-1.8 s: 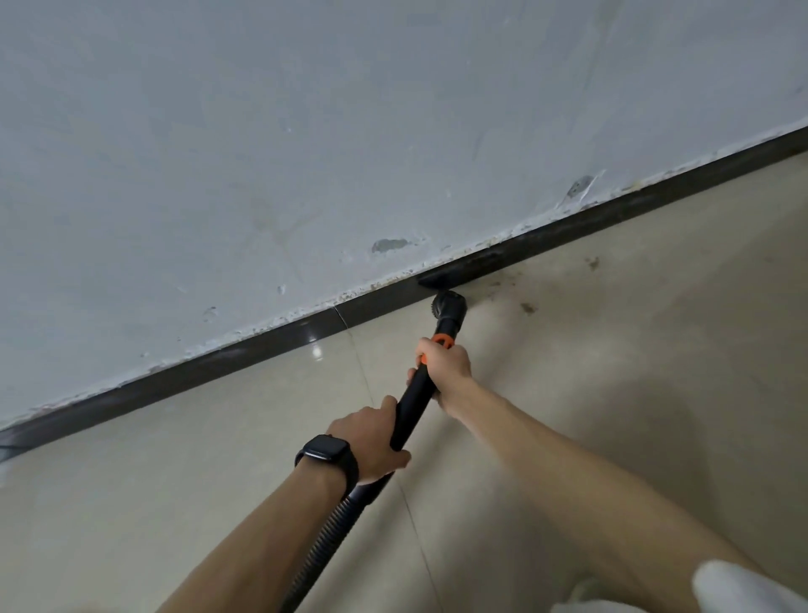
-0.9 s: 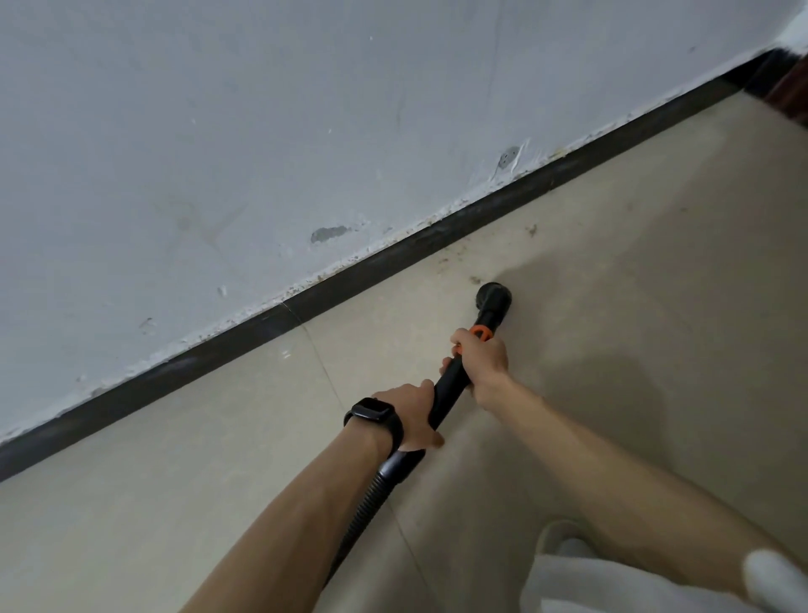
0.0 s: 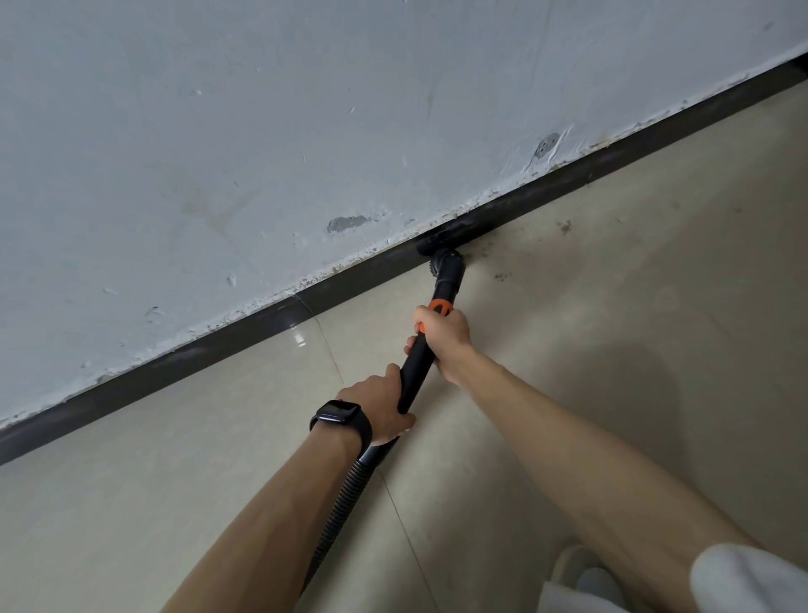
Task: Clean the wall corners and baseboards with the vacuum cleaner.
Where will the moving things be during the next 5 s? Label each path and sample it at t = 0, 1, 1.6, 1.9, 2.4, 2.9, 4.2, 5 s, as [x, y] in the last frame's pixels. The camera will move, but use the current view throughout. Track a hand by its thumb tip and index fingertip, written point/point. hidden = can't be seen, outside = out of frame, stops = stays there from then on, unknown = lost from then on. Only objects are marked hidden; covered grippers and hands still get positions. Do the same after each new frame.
black vacuum hose with orange-collared handle and brush nozzle: [417, 367] [459, 380] [446, 361] [427, 358] [471, 365] [488, 359] [526, 346] [523, 328]
left hand: [408, 412]/[391, 389] [445, 426]/[428, 396] [435, 408]/[414, 382] [418, 397]/[399, 375] [461, 405]/[443, 381] [480, 398]/[460, 376] [524, 380]/[503, 353] [527, 373]/[501, 339]
right hand: [414, 325]/[421, 322] [458, 338]/[467, 338] [442, 325]/[448, 322] [426, 319]/[431, 316] [477, 321]/[483, 318] [491, 318]/[498, 315] [538, 299]/[541, 297] [516, 282]/[526, 281]

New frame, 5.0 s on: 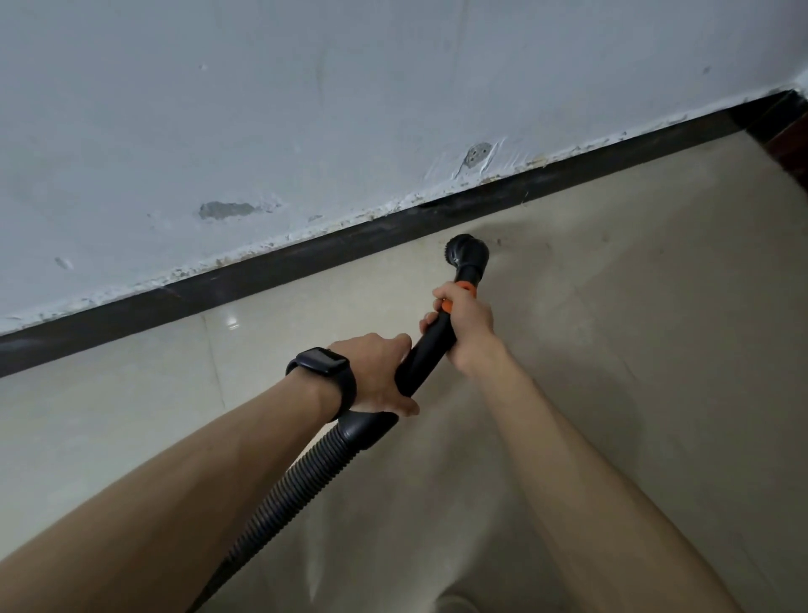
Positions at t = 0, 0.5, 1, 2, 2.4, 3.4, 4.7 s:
black vacuum hose with orange-collared handle and brush nozzle: [425, 354] [377, 349] [397, 351] [393, 348] [326, 369] [463, 335] [661, 263]
left hand: [419, 407]/[399, 364] [368, 402]/[358, 367] [381, 418]/[379, 379] [383, 399]/[388, 359] [310, 430]/[309, 394] [456, 371]/[439, 352] [646, 337]/[638, 291]
right hand: [428, 300]/[439, 301] [384, 298]/[393, 296] [400, 302]/[405, 302] [399, 295]/[408, 294] [342, 313]/[348, 311] [476, 284]/[484, 288] [702, 190]/[709, 198]

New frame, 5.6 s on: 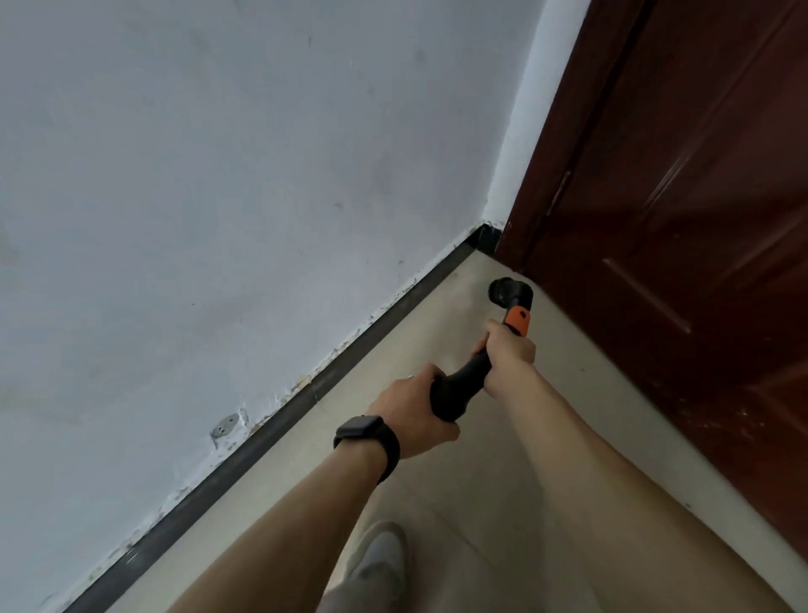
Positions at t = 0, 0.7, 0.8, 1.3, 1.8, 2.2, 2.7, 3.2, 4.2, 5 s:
black vacuum hose with orange-collared handle and brush nozzle: [467, 378] [463, 332] [457, 328] [411, 377] [299, 490] [196, 611] [411, 488] [328, 527] [477, 408] [459, 325]
left hand: [457, 425]/[446, 389] [461, 361]/[449, 345] [455, 357]/[444, 341] [409, 411]/[398, 392] [279, 556]/[277, 523] outside [383, 551]/[388, 528] [305, 604]/[313, 577] [460, 445]/[452, 421] [455, 356]/[443, 338]
right hand: [481, 326]/[483, 337] [467, 296]/[470, 302] [460, 293]/[462, 298] [419, 336]/[426, 342] [324, 428]/[346, 428] [234, 515]/[272, 510] [439, 436]/[465, 439] [357, 454]/[387, 443] [503, 369]/[527, 377] [472, 293]/[484, 290]

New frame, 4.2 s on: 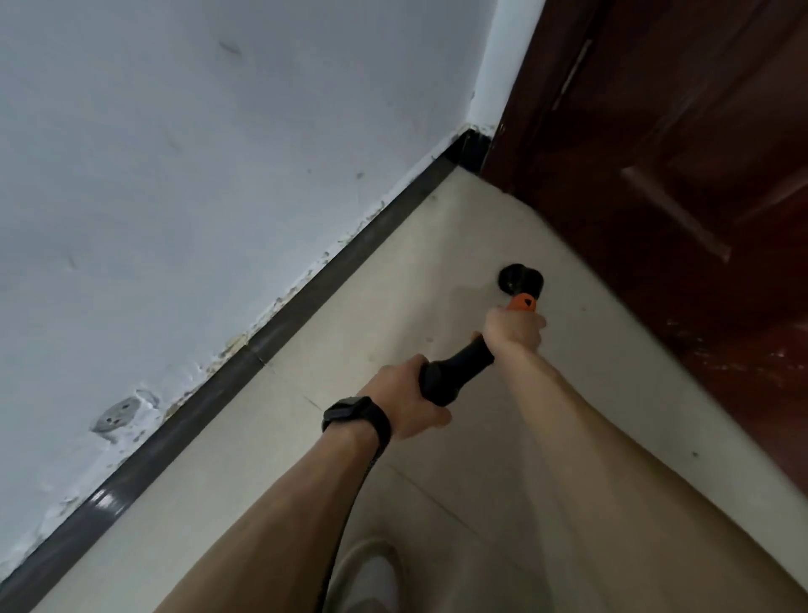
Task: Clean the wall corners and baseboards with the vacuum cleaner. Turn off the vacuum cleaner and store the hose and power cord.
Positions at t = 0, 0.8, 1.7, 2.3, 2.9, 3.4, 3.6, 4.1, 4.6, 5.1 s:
black vacuum hose with orange-collared handle and brush nozzle: [465, 364] [440, 260] [269, 504] outside [372, 458] hidden hidden hidden hidden hidden
left hand: [446, 414]/[434, 384] [436, 300]/[420, 278] outside/[253, 568] outside [344, 575]/[341, 528] unknown
right hand: [497, 314]/[524, 322] [455, 220]/[471, 215] [288, 410]/[312, 391] [266, 528]/[317, 504] [390, 389]/[425, 386] unknown

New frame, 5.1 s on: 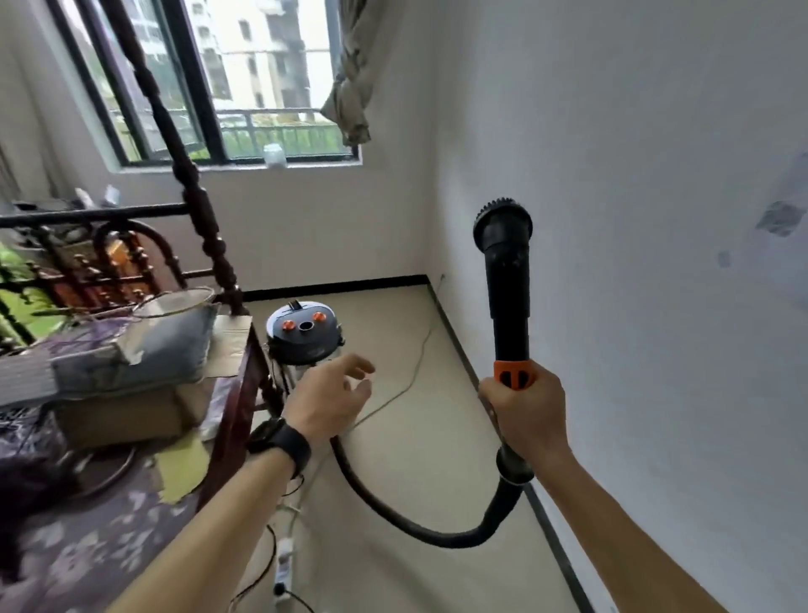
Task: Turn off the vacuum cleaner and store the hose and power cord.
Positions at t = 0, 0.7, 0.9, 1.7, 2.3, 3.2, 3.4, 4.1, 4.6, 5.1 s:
black vacuum hose with orange-collared handle and brush nozzle: [514, 458] [414, 352] [434, 308] [379, 244] [373, 262] [380, 304] [379, 304] [357, 299] [357, 308] [357, 309]
left hand: [368, 380]/[374, 370] [258, 307]/[263, 301] [292, 288]/[296, 282] [304, 260]/[305, 260] [313, 284]/[313, 287] [320, 311]/[313, 317] [318, 311]/[316, 319] [292, 316]/[283, 319] [290, 321]/[284, 326] [289, 321]/[284, 325]
right hand: [481, 390]/[498, 397] [388, 309]/[397, 309] [409, 271]/[413, 269] [354, 238]/[357, 232] [349, 269]/[353, 267] [356, 314]/[360, 312] [353, 314]/[357, 312] [323, 303]/[330, 304] [322, 310]/[327, 310] [324, 310]/[327, 309]

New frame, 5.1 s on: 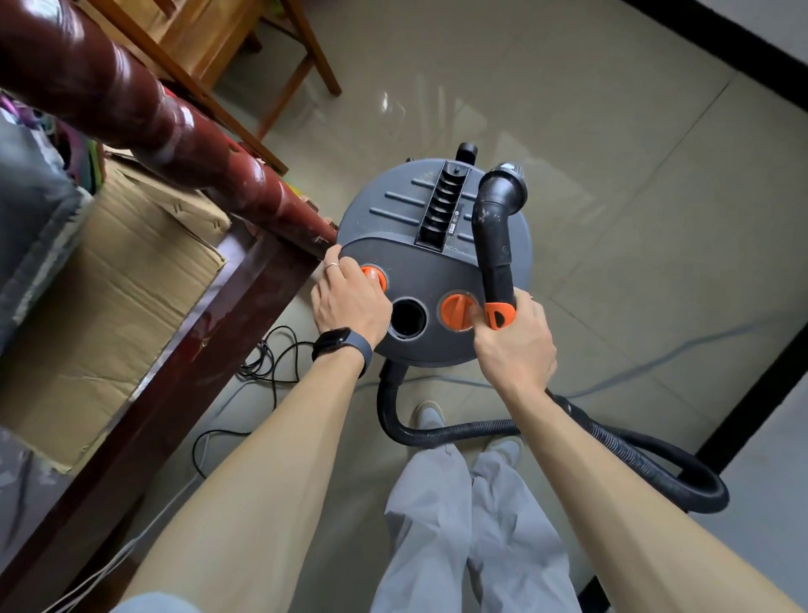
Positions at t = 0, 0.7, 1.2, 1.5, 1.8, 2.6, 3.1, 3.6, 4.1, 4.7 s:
black vacuum hose with orange-collared handle and brush nozzle: [555, 402] [608, 379] [626, 381] [607, 371] [640, 389] [545, 313] [446, 281] [423, 226] [376, 264] [331, 262]
grey canister vacuum cleaner with orange knobs: [433, 262] [441, 267] [446, 271] [451, 272] [481, 289] [491, 295] stops
left hand: [364, 276]/[352, 272] [384, 300]/[370, 295] [414, 313]/[367, 247] [400, 306]/[378, 259] [424, 348]/[412, 285] [387, 361]/[385, 346] [452, 331]/[435, 284] [470, 212]/[426, 222] [410, 265]/[387, 274] [362, 254]/[338, 239]
right hand: [479, 304]/[501, 290] [522, 327]/[543, 323] [535, 341]/[546, 297] [511, 325]/[518, 283] [561, 339]/[568, 321] [636, 333]/[623, 289] [603, 286]/[608, 258] [508, 178]/[510, 144] [451, 173]/[475, 159] [392, 194]/[418, 166]

